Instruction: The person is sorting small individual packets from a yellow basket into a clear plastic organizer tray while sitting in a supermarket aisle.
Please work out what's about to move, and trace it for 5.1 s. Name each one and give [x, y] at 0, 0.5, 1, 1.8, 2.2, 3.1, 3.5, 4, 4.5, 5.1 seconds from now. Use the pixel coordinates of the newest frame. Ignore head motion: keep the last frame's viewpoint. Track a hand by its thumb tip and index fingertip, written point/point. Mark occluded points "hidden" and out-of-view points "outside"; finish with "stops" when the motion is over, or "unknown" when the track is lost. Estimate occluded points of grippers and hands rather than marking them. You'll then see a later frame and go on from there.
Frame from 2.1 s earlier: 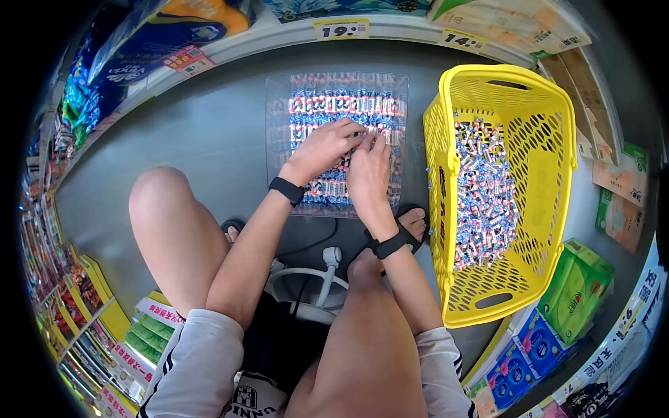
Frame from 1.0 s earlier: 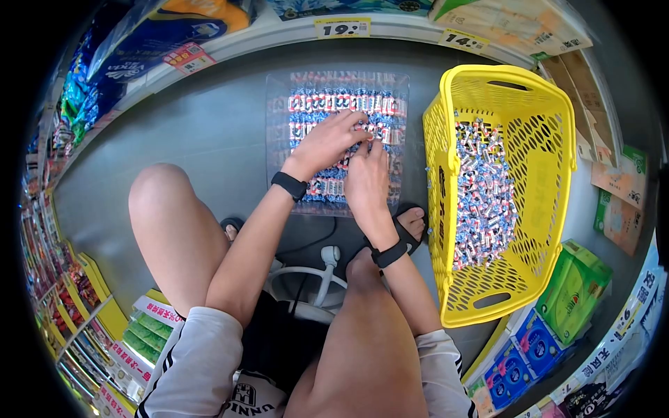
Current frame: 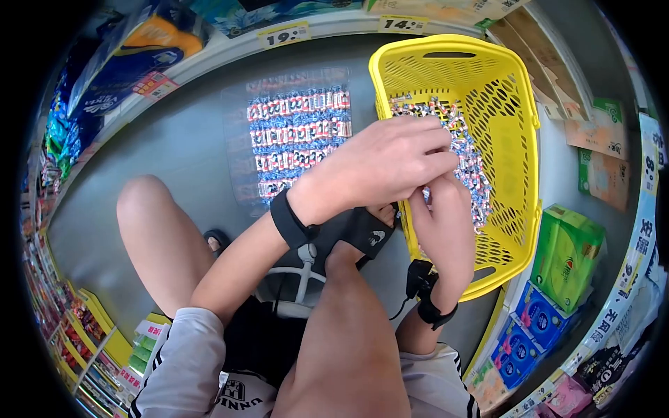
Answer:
left hand: [426, 170]/[439, 158] [461, 196]/[468, 189] [457, 187]/[457, 186] [456, 181]/[454, 171] [455, 183]/[453, 171] [459, 181]/[458, 172] [464, 179]/[461, 175] [469, 173]/[468, 171] [461, 170]/[469, 164] [420, 176]/[416, 151]
right hand: [414, 180]/[415, 171] [462, 198]/[462, 186] [447, 192]/[452, 179] [434, 178]/[441, 169] [434, 176]/[445, 169] [463, 173]/[461, 168] [464, 172]/[463, 166] [477, 170]/[473, 159] [467, 175]/[476, 158] [427, 170]/[436, 164]

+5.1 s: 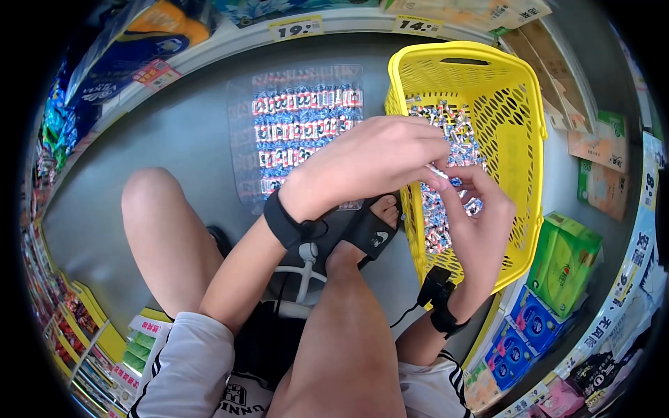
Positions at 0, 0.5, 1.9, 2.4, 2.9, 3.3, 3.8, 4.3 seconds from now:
blue and white wrapped candy: [441, 175] [352, 159] [330, 125] [337, 124] [337, 124] [332, 125] [333, 126] hidden
left hand: [439, 184]/[435, 158] [347, 162]/[350, 149] [308, 141]/[327, 123] [308, 146]/[330, 125] [310, 151]/[332, 128] [310, 150]/[327, 131] [313, 151]/[327, 131] [312, 148]/[321, 132]
right hand: [444, 177]/[453, 172] [363, 166]/[373, 162] [335, 135]/[340, 134] [332, 143]/[341, 128] [332, 148]/[344, 127] [331, 147]/[343, 123] [330, 149]/[339, 125] [326, 154]/[331, 126]

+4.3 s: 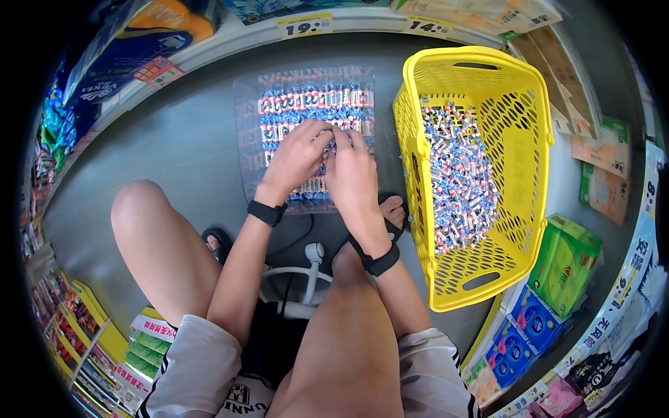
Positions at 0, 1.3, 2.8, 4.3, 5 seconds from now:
blue and white wrapped candy: hidden hidden hidden [457, 195] [334, 138]
left hand: [321, 149]/[330, 133] [492, 217]/[495, 218] [472, 212]/[469, 208] [450, 186]/[453, 175] [332, 138]/[340, 127]
right hand: [336, 156]/[341, 127] [501, 231]/[507, 222] [475, 223]/[467, 215] [457, 200]/[465, 185] [351, 146]/[351, 139]

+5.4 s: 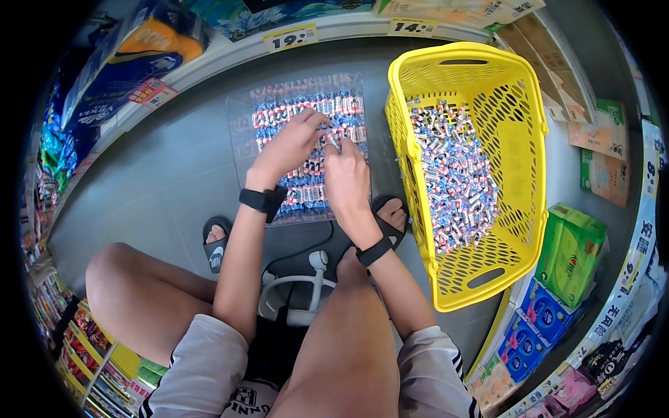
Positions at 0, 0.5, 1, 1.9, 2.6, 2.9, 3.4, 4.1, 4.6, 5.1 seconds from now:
left hand: [316, 131]/[328, 120] [327, 152]/[338, 136] [320, 151]/[334, 136] [321, 150]/[334, 136] [341, 143]/[348, 139] [419, 172]/[426, 169] [469, 208]/[470, 205] [479, 200]/[485, 201] [477, 199]/[480, 199] [464, 199]/[462, 196]
right hand: [334, 156]/[335, 147] [338, 155]/[344, 140] [334, 153]/[347, 132] [334, 161]/[346, 131] [361, 178]/[363, 166] [438, 193]/[440, 194] [495, 201]/[491, 203] [480, 206]/[476, 202] [471, 211]/[467, 210] [463, 212]/[455, 202]

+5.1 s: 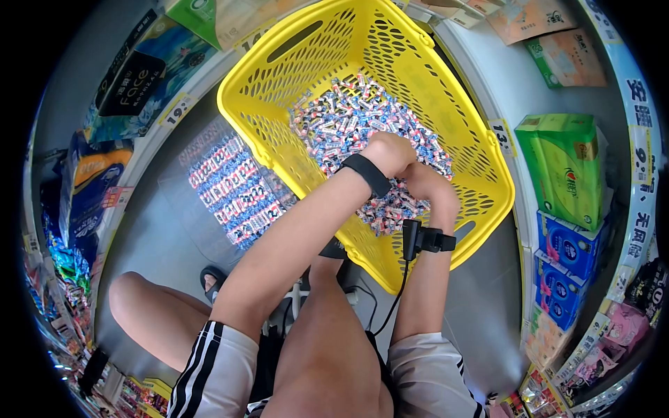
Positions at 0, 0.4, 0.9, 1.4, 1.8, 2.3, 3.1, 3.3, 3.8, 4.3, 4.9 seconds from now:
blue and white wrapped candy: hidden hidden [415, 177] [426, 172] [358, 172] [247, 189] [233, 188] [238, 177] [253, 157] [250, 164] [254, 159]
left hand: [393, 164]/[392, 162] [396, 164]/[394, 162] [405, 161]/[401, 158] [388, 160]/[387, 160] [329, 165]/[331, 151] [246, 192]/[241, 178] [231, 189]/[233, 180] [240, 175]/[242, 167] [254, 154]/[249, 144] [237, 161]/[240, 148] [250, 176]/[255, 165]
right hand: [405, 177]/[397, 170] [417, 183]/[391, 169] [416, 182]/[397, 170] [398, 176]/[399, 166] [350, 178]/[345, 170] [261, 200]/[252, 185] [245, 206]/[235, 196] [250, 201]/[244, 188] [253, 196]/[256, 168] stops

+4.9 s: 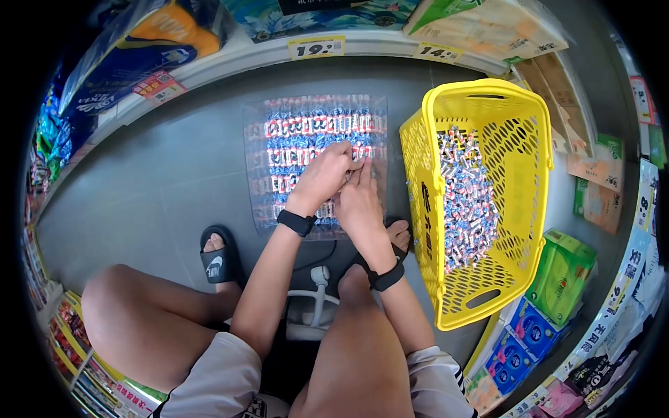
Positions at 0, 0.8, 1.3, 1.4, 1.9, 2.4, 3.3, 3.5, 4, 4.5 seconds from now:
left hand: [351, 167]/[360, 159] [344, 163]/[356, 153] [352, 156]/[366, 149] [355, 155]/[369, 151] [434, 190]/[434, 188] [482, 220]/[484, 217] [461, 202]/[460, 195] [459, 199]/[460, 193] [454, 204]/[456, 194] [458, 208]/[459, 215]
right hand: [339, 189]/[358, 165] [340, 190]/[360, 165] [346, 190]/[355, 173] [356, 191]/[362, 174] [435, 221]/[437, 215] [490, 231]/[491, 228] [459, 228]/[452, 217] [455, 224]/[448, 208] [464, 226]/[459, 205] [469, 222]/[462, 211]

